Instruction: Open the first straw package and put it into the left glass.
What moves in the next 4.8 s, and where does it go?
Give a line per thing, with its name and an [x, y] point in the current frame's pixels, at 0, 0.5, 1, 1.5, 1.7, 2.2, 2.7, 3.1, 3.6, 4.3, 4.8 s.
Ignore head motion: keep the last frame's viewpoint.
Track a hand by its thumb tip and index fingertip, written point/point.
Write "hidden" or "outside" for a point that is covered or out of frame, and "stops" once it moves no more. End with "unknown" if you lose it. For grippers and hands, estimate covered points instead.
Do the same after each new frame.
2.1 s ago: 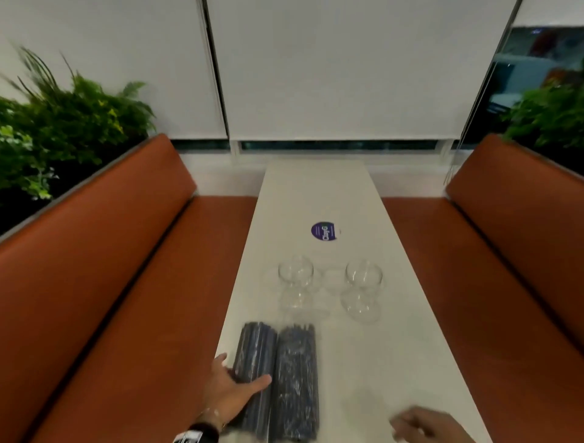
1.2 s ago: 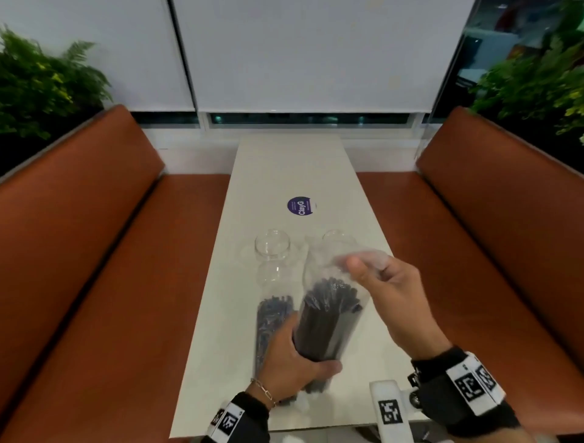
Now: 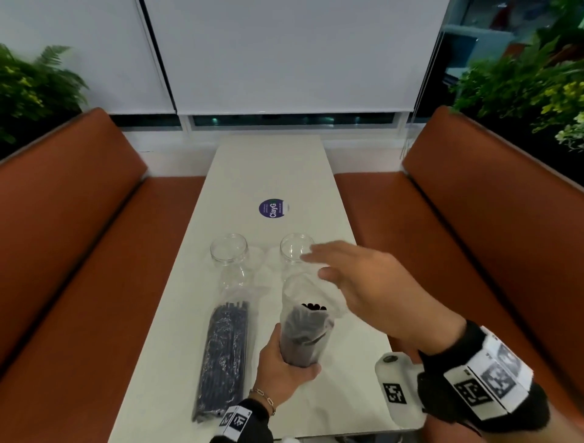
bundle of thick black straws: [305, 338] [303, 340] [301, 339] [301, 341] [305, 344] [304, 356] [252, 301] [164, 343] [173, 209] [213, 209] [221, 216]
narrow clear plastic wrapper: [307, 324] [307, 325] [306, 327] [307, 333] [310, 339] [305, 358] [255, 297] [162, 345] [167, 205] [213, 205] [221, 211]
left hand: [321, 373]/[300, 339] [316, 377]/[297, 342] [307, 381]/[307, 355] [322, 369]/[308, 316] [324, 371]/[308, 333] [321, 384]/[306, 349] [267, 330]/[254, 288] [152, 369]/[187, 316] [143, 187]/[144, 182] [205, 160]/[197, 171] [213, 164]/[207, 170]
right hand: [315, 274]/[299, 250] [318, 257]/[318, 247] [271, 364]/[294, 332] [282, 358]/[293, 338] [290, 372]/[297, 361] [291, 379]/[295, 378] [286, 350]/[315, 259] [214, 323]/[190, 285] [202, 245]/[209, 216] [205, 246]/[226, 227] [208, 251]/[231, 233]

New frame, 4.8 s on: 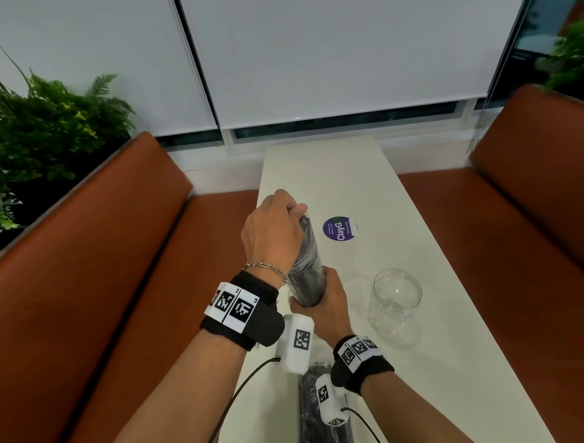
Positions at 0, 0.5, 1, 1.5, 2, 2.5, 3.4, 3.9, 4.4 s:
bundle of thick black straws: [307, 260] [304, 261] [303, 264] [302, 265] [304, 268] [311, 269] [303, 283] [306, 291] [309, 290]
narrow clear plastic wrapper: [306, 254] [301, 254] [301, 255] [299, 254] [302, 251] [309, 249] [310, 249] [261, 211] [201, 329]
left hand: [300, 200]/[291, 207] [304, 186]/[291, 213] [303, 203]/[286, 223] [322, 211]/[287, 218] [336, 214]/[300, 195] [303, 212]/[292, 228] [340, 213]/[299, 205] [253, 128]/[235, 152] [81, 319]/[114, 299]
right hand: [289, 300]/[313, 275] [289, 305]/[314, 277] [289, 304]/[316, 278] [289, 303]/[315, 275] [288, 301]/[314, 275] [293, 301]/[320, 271] [285, 309]/[311, 278] [291, 310]/[312, 268] [281, 324]/[285, 283]

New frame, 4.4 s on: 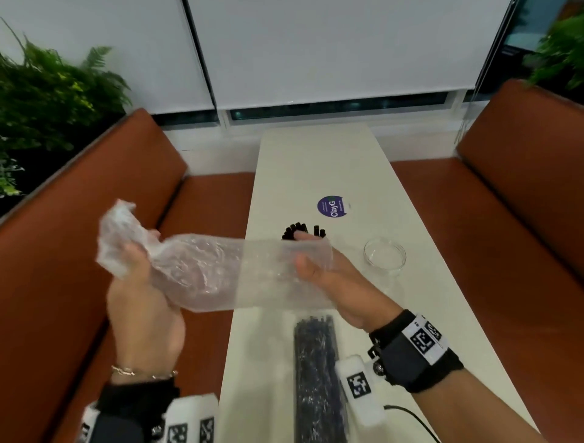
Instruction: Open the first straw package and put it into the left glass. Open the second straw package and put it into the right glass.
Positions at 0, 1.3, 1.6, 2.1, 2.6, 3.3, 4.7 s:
narrow clear plastic wrapper: [217, 269] [403, 361] stops
bundle of thin black straws: [318, 384] [284, 376] [322, 373] [430, 377] [433, 355] [441, 390] [410, 333]
wide clear zip bag: [318, 379] [283, 366] [323, 353] [408, 355] [415, 342] [449, 366] [407, 335]
left hand: [118, 251]/[140, 242] [314, 407]/[281, 375] [363, 418]/[321, 371] [457, 396]/[374, 269] [366, 318]/[360, 311] [388, 347]/[393, 347] [475, 369]/[421, 320]
right hand: [293, 253]/[290, 235] [465, 373]/[483, 358] [398, 394]/[375, 316] [432, 329]/[411, 323] [471, 312]/[456, 296] [386, 337]/[387, 331] [414, 355]/[417, 325]

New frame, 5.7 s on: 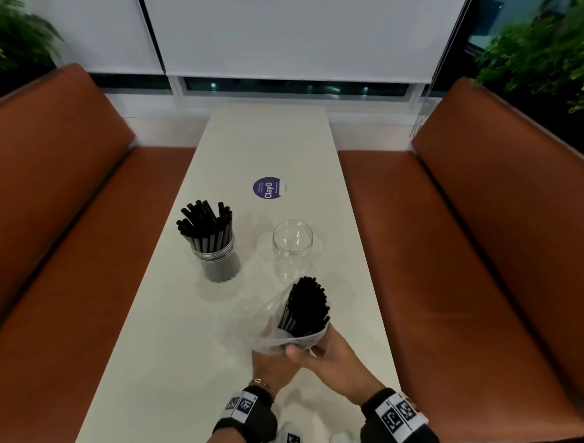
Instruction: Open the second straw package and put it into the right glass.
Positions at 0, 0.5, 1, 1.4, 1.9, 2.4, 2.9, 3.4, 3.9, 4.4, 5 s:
bundle of thin black straws: [303, 315] [284, 291] [243, 260] [272, 243] [291, 239] [297, 242] [281, 206] [314, 253] [297, 239] stops
wide clear zip bag: [281, 331] [269, 310] [218, 272] [239, 238] [257, 215] [264, 207] [295, 183] [334, 214] [317, 182] [325, 190] [321, 213]
left hand: [305, 341]/[297, 337] [291, 338]/[290, 326] [237, 307]/[227, 309] [247, 277]/[244, 261] [262, 254]/[264, 240] [274, 245]/[276, 230] [325, 231]/[313, 222] [338, 174]/[358, 133] [319, 149]/[304, 153] [332, 179]/[313, 171] [315, 203]/[299, 200]
right hand: [284, 355]/[297, 318] [288, 325]/[280, 326] [286, 259]/[309, 207] [282, 264]/[291, 206] [293, 271]/[300, 214] [292, 272]/[295, 235] [296, 272]/[301, 263] [281, 272]/[296, 240] [281, 273]/[300, 238] [278, 272]/[296, 246] [270, 267]/[287, 253]

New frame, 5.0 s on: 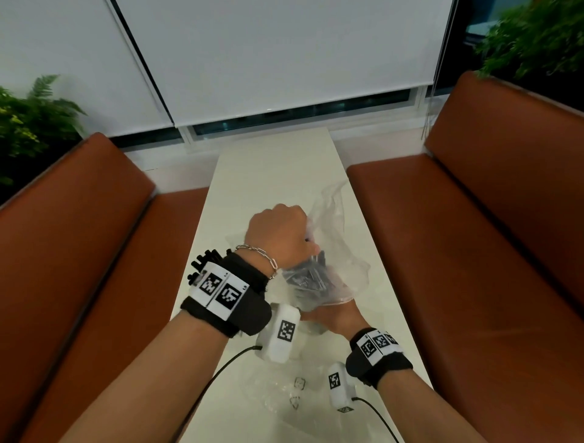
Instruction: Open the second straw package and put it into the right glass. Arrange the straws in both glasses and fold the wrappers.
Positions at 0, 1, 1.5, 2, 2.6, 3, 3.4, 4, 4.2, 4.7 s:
bundle of thin black straws: [310, 279] [311, 288] [311, 288] [311, 288] [311, 288] [311, 288] [311, 288] [311, 288] [301, 279] [291, 271]
wide clear zip bag: [328, 251] [302, 203] [160, 229] outside outside outside outside outside stops
left hand: [320, 242]/[304, 240] [313, 160]/[295, 165] outside/[34, 202] [197, 402]/[223, 422] [208, 396]/[222, 413] [256, 438]/outside outside [301, 371]/[263, 323] [325, 327]/[304, 292] [320, 301]/[288, 274]
right hand: [286, 312]/[303, 290] [293, 318]/[312, 280] [322, 334]/[354, 264] [338, 405]/[329, 383] [356, 413]/[363, 424] [393, 385]/[388, 396] [396, 391]/[392, 395] [305, 348]/[361, 276] [257, 315]/[322, 244] [272, 266]/[281, 230]

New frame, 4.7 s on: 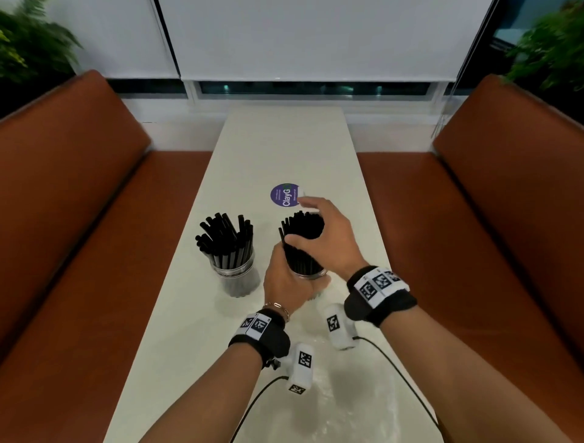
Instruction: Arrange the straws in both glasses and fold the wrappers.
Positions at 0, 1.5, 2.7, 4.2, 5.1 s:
bundle of thin black straws: [303, 247] [299, 247] [290, 239] [293, 247] [293, 247]
left hand: [329, 280]/[298, 249] [275, 321]/[249, 289] [322, 281]/[297, 249] [311, 310]/[265, 261] [250, 277]/[225, 247]
right hand: [288, 238]/[302, 202] [284, 251]/[343, 211] [270, 256]/[278, 211] [294, 276]/[311, 203] [185, 289]/[255, 231]

